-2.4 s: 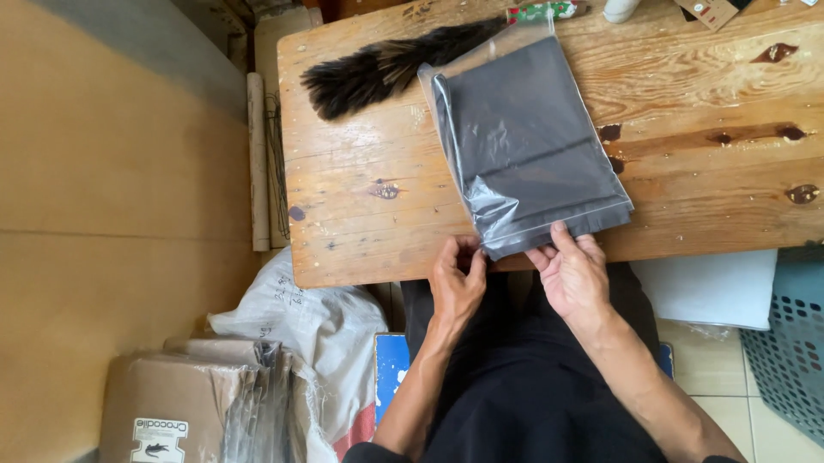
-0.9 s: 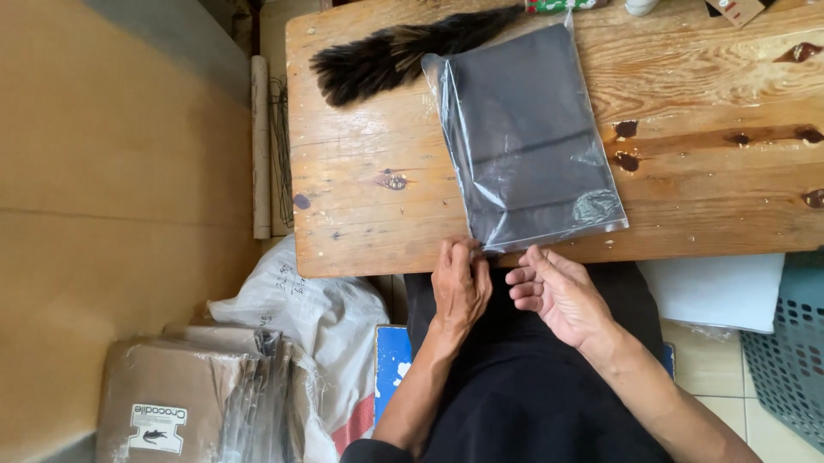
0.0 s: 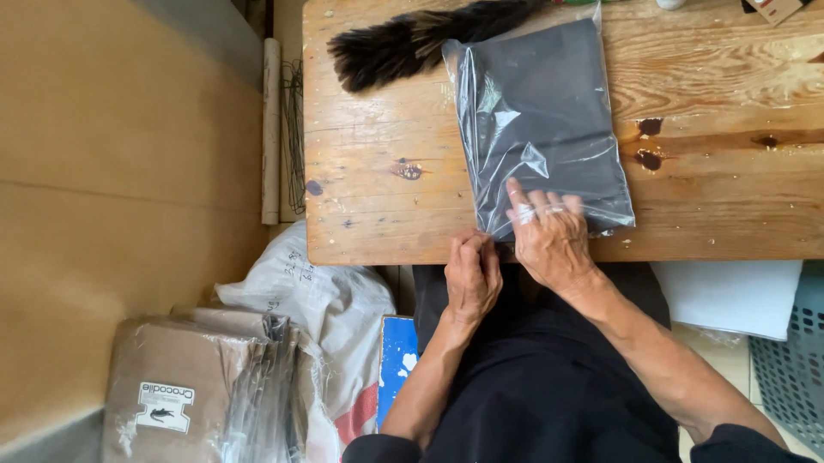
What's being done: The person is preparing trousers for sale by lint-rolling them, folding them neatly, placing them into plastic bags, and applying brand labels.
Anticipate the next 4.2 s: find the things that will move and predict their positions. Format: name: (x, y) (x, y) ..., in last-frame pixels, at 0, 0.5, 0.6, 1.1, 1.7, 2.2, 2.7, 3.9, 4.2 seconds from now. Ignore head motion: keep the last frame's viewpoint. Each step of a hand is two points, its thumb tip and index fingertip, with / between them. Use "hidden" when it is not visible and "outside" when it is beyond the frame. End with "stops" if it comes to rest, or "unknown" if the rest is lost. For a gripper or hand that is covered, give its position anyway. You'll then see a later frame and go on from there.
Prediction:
clear plastic zip bag: (541, 129) (542, 135) (541, 135) (539, 138) (543, 142) (541, 141) (535, 142) (532, 149) (529, 156)
folded dark grey trousers: (543, 129) (545, 134) (545, 134) (540, 135) (544, 139) (541, 138) (536, 139) (532, 147) (529, 154)
left hand: (490, 243)/(486, 243) (496, 253)/(502, 253) (497, 257)/(502, 254) (495, 259)/(502, 256) (495, 260)/(498, 264) (493, 257)/(495, 265) (487, 262)/(488, 265) (486, 250)/(461, 223) (504, 264)/(472, 223)
right hand: (510, 210)/(510, 185) (467, 146)/(471, 104) (461, 122)/(473, 74) (445, 121)/(442, 82) (474, 180)/(482, 138) (492, 197)/(504, 150) (556, 312)/(551, 258) (596, 235)/(612, 189) (582, 254)/(610, 201)

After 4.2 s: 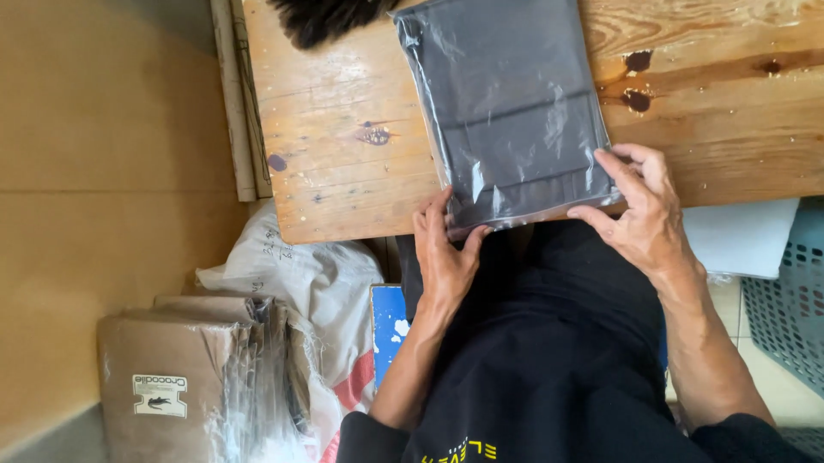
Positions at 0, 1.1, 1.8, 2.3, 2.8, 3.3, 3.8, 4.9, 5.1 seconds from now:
clear plastic zip bag: (507, 108) (494, 102) (499, 106) (492, 128) (492, 135) (497, 145) (557, 120) (529, 85) (541, 74)
folded dark grey trousers: (507, 105) (494, 99) (499, 104) (492, 125) (492, 132) (497, 142) (550, 111) (526, 82) (538, 69)
left hand: (488, 229)/(450, 189) (467, 218)/(452, 215) (464, 230)/(439, 217) (448, 218)/(435, 215) (468, 226)/(447, 207) (469, 229)/(449, 214) (463, 221)/(473, 211) (493, 189)/(460, 151) (486, 195)/(477, 146)
right hand: (569, 212)/(598, 152) (563, 186)/(579, 179) (494, 247)/(487, 171) (477, 278)/(456, 209) (432, 142)/(446, 79) (503, 256)/(463, 186) (645, 172)/(624, 146) (578, 150)/(602, 100) (579, 158)/(603, 99)

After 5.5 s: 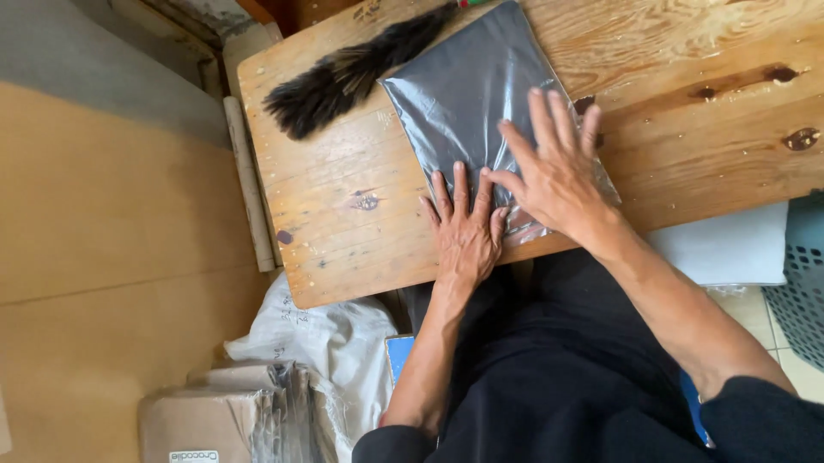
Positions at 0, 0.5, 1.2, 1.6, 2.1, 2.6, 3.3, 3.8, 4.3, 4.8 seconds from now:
white Crocodile brand label: hidden hidden hidden hidden (689, 144) (690, 213) (610, 252) (650, 211) (678, 198) (632, 268)
left hand: (504, 210)/(488, 171) (506, 213)/(488, 174) (515, 218)/(486, 173) (500, 218)/(469, 178) (494, 222)/(474, 184) (507, 247)/(487, 212) (500, 242)/(495, 239) (506, 252)/(500, 242) (512, 260)/(502, 243) (499, 250)/(497, 248)
right hand: (489, 169)/(504, 125) (469, 156)/(467, 106) (753, 8)/(747, 6) unknown

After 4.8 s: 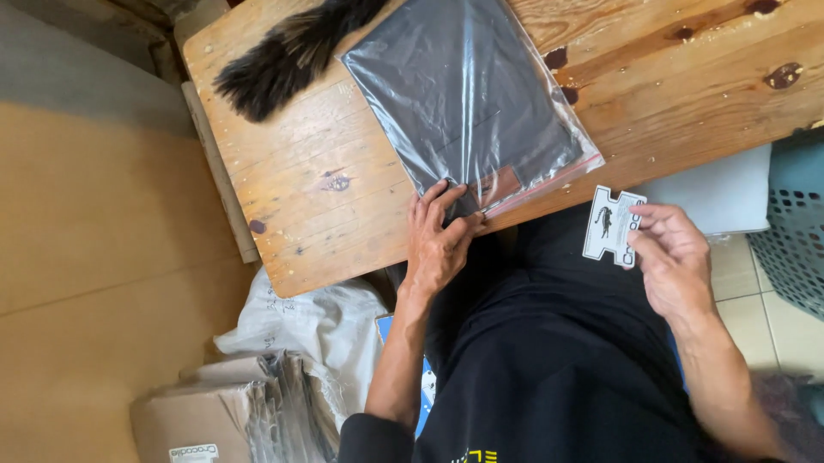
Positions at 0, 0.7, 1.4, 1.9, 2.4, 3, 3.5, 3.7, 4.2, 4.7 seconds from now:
white Crocodile brand label: (614, 228) (540, 236) (455, 105) (446, 95) (443, 90) stops
left hand: (479, 222)/(475, 220) (475, 218)/(467, 224) (479, 224)/(466, 229) (476, 237)/(464, 239) (443, 221)/(433, 205) (513, 240)/(484, 203) (529, 236)/(493, 203) (569, 228)/(541, 187) (577, 242)/(550, 198) (494, 176)/(454, 133)
right hand: (626, 232)/(637, 208) (569, 255)/(559, 229) (486, 166)/(477, 121) (508, 230)/(505, 182) (529, 186)/(532, 139) (537, 186)/(539, 162) (575, 169)/(581, 144) (579, 166)/(581, 142) (567, 155)/(574, 129) (424, 91)/(429, 32)

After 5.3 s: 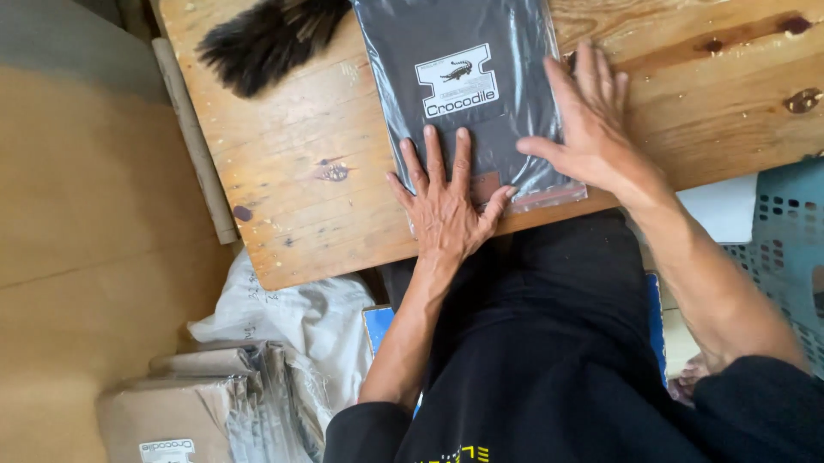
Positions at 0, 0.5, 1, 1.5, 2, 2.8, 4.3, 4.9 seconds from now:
left hand: (511, 190)/(464, 132) (555, 229)/(560, 196) (571, 238)/(561, 205) (582, 242)/(568, 208) (591, 229)/(584, 198) (581, 228)/(570, 209) (541, 242)/(531, 245) (540, 246)/(525, 229)
right hand: (516, 144)/(549, 51) (581, 193)/(614, 102) (576, 188)/(608, 100) (578, 188)/(608, 100) (582, 188)/(609, 99) (581, 189)/(610, 100) (534, 203)/(580, 109) (574, 195)/(621, 109)

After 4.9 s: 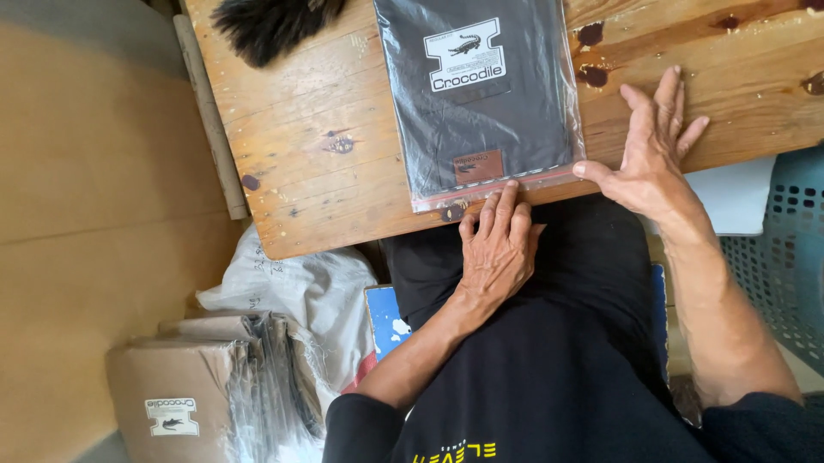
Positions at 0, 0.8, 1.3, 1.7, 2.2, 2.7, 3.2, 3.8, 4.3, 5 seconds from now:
left hand: (539, 223)/(524, 204) (523, 221)/(517, 219) (528, 221)/(517, 225) (533, 227)/(520, 225) (501, 225)/(472, 193) (484, 234)/(445, 207) (479, 234)/(441, 205) stops
right hand: (577, 174)/(628, 86) (540, 183)/(583, 100) (594, 169)/(618, 109) (517, 172)/(515, 159) (508, 174)/(506, 158) (447, 173)/(448, 152) (416, 200)/(405, 163) (426, 199)/(407, 163) (438, 195)/(404, 162) (461, 183)/(403, 149)

